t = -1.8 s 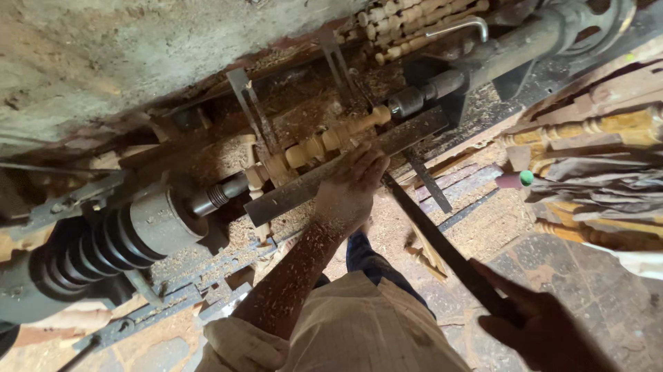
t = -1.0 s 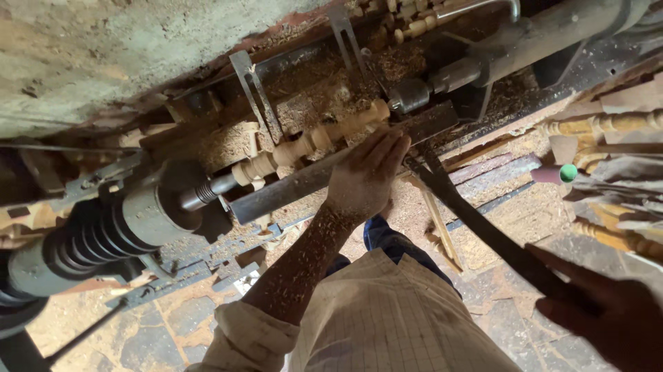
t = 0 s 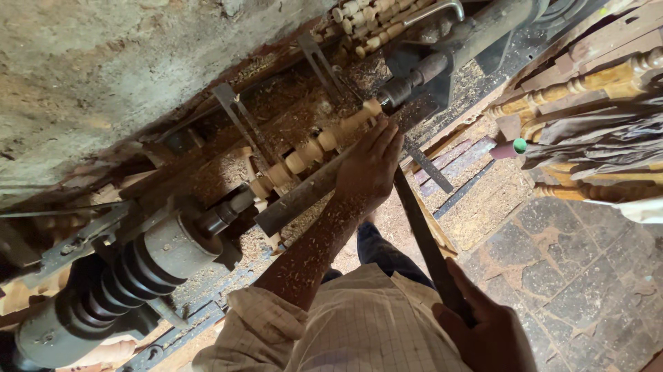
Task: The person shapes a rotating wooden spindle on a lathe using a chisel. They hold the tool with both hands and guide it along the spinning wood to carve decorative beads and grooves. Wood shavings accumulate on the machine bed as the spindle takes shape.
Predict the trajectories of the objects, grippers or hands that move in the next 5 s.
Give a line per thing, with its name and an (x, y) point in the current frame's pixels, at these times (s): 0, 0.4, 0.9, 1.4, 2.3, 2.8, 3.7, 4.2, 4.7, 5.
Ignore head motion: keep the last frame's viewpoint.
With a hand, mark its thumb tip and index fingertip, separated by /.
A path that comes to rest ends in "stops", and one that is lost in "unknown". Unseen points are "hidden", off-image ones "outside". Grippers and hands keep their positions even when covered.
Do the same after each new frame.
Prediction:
long dark metal turning gouge: (423, 232) (478, 199) (497, 141) (485, 152) (441, 226) (487, 186) (475, 198) (450, 223) (478, 153) (472, 139)
left hand: (400, 151)/(399, 133) (405, 144)/(408, 125) (408, 131)/(408, 115) (419, 143)/(410, 124) (399, 166)/(401, 146) (409, 146)/(405, 133) (416, 167)/(408, 140) (393, 167)/(391, 155) (398, 146)/(393, 134) (394, 148)/(384, 133)
right hand: (434, 307)/(454, 262) (529, 264)/(519, 219) (560, 170)/(526, 143) (559, 182)/(530, 155) (470, 307)/(479, 257) (554, 240)/(535, 197) (530, 254)/(522, 212) (501, 292)/(499, 245) (555, 180)/(526, 149) (539, 150)/(513, 138)

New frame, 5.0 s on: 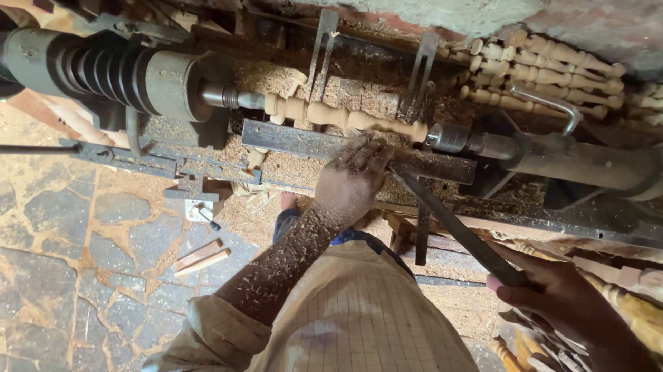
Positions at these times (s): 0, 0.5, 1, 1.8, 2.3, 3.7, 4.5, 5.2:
long dark metal turning gouge: (452, 225) (455, 227) (428, 249) (361, 266) (400, 258) (370, 263) (388, 265) (409, 256)
left hand: (383, 167)/(385, 146) (397, 175)/(399, 150) (388, 174)/(401, 161) (379, 183)/(395, 166) (384, 176)/(398, 161) (390, 180)/(414, 165) (390, 175)/(415, 167) (303, 208)/(306, 191)
right hand: (497, 289)/(491, 263) (504, 297)/(503, 269) (448, 345)/(466, 311) (326, 355)/(363, 337) (400, 366)/(431, 327) (335, 342)/(374, 316) (347, 342)/(390, 310) (434, 325)/(444, 293)

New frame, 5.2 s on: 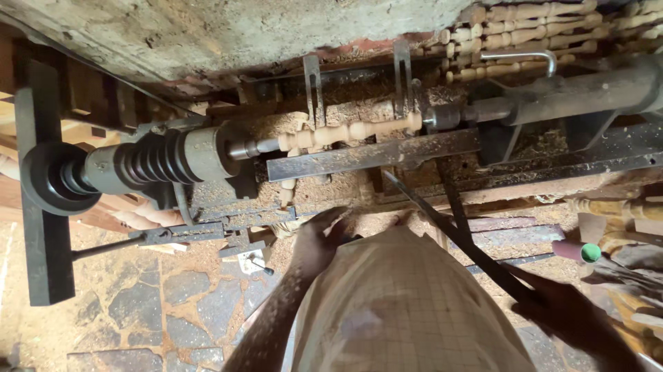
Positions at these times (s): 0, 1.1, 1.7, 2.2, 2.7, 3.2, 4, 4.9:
long dark metal turning gouge: (461, 243) (368, 124) stops
wide flat chisel with blue collar and wooden handle: hidden hidden (404, 256) (385, 218) (403, 206) (428, 179) (403, 198) (391, 216)
left hand: (346, 222)/(344, 208) (295, 299)/(288, 283) (314, 236)/(309, 214) (355, 196)/(360, 171) (369, 190)/(369, 163) (390, 180)/(380, 156) (369, 186)/(366, 161) (380, 190)/(383, 159)
right hand: (512, 301)/(510, 267) (351, 190)/(360, 182) (406, 297)/(421, 259) (395, 258)/(397, 212) (419, 242)/(417, 203) (458, 208)/(436, 169) (420, 232)/(407, 186) (392, 265)/(406, 217)

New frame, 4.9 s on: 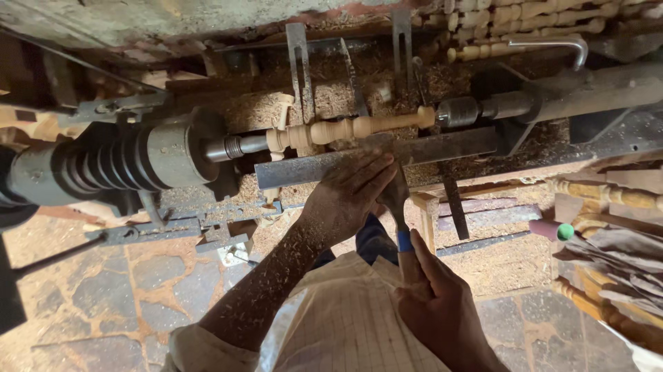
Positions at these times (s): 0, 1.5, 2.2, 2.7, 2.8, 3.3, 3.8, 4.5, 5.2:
wide flat chisel with blue collar and wooden handle: (402, 231) (412, 229) (422, 224) (417, 225) (421, 225) (433, 221) (432, 223) (429, 221) (311, 248)
left hand: (387, 200)/(392, 166) (384, 196)/(387, 164) (394, 191)/(397, 161) (388, 193)/(396, 161) (403, 191)/(406, 159) (414, 186)/(421, 156) (419, 182)/(427, 159) (400, 188)/(414, 158) (302, 209)/(303, 180)
right hand: (404, 288)/(417, 232) (421, 290)/(421, 220) (438, 284)/(427, 211) (427, 287)/(424, 219) (429, 284)/(432, 216) (435, 281)/(445, 214) (429, 259)/(440, 212) (433, 287)/(440, 218) (301, 315)/(322, 241)

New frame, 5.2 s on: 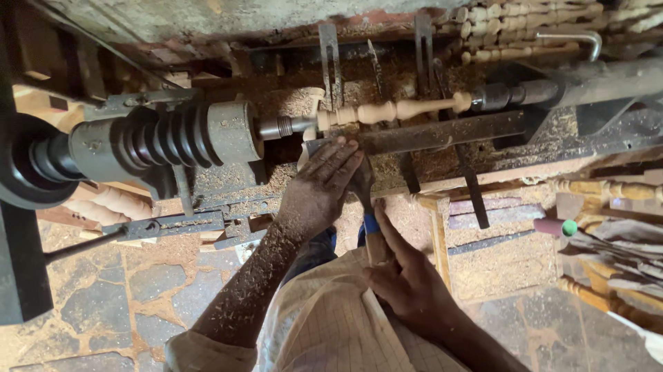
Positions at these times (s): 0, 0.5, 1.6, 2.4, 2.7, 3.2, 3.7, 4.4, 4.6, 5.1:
wide flat chisel with blue collar and wooden handle: (370, 217) (373, 209) (373, 208) (464, 300) (508, 298) (418, 253) (353, 221) (358, 209) (371, 206) (419, 185)
left hand: (355, 184)/(360, 154) (354, 171)/(359, 148) (348, 175)/(360, 145) (371, 260)/(376, 243) (396, 281)/(401, 263) (385, 247)/(385, 225) (338, 180)/(352, 158) (342, 168)/(351, 147) (346, 165)/(355, 143) (377, 164)/(374, 141)
right hand: (370, 276)/(382, 209) (376, 265)/(387, 204) (363, 263)/(370, 199) (468, 304)/(449, 294) (495, 314)/(484, 304) (429, 286)/(429, 240) (343, 260)/(362, 208) (350, 249)/(366, 191) (369, 245)/(376, 190) (444, 216)/(423, 171)

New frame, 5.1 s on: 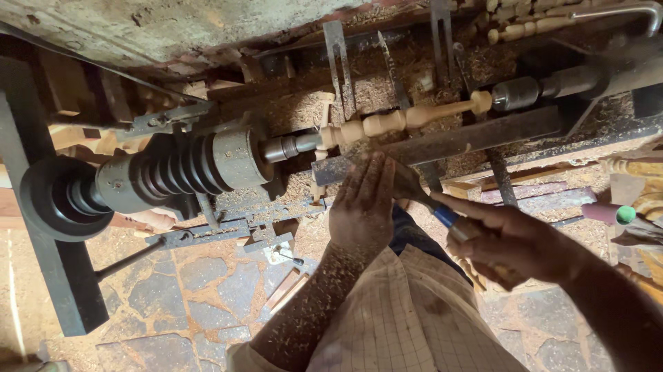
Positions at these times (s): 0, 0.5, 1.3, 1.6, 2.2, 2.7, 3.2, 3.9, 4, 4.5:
wide flat chisel with blue collar and wooden handle: (437, 210) (427, 236) (363, 234) (334, 230) (411, 231) (414, 230) (420, 228) (454, 233) (466, 226) (506, 188)
left hand: (391, 187)/(387, 162) (401, 203)/(406, 168) (368, 189)/(380, 165) (356, 191)/(371, 166) (386, 198)/(392, 165) (388, 189)/(397, 162) (390, 188)/(400, 160) (422, 191)/(426, 164) (426, 188)/(430, 160) (453, 179)/(445, 148)
right hand: (465, 245)/(443, 192) (426, 279)/(429, 223) (339, 270)/(382, 225) (296, 266)/(344, 208) (407, 274)/(416, 210) (415, 277)/(419, 206) (424, 276)/(422, 206) (461, 283)/(452, 216) (477, 276)/(457, 208) (551, 217)/(500, 169)

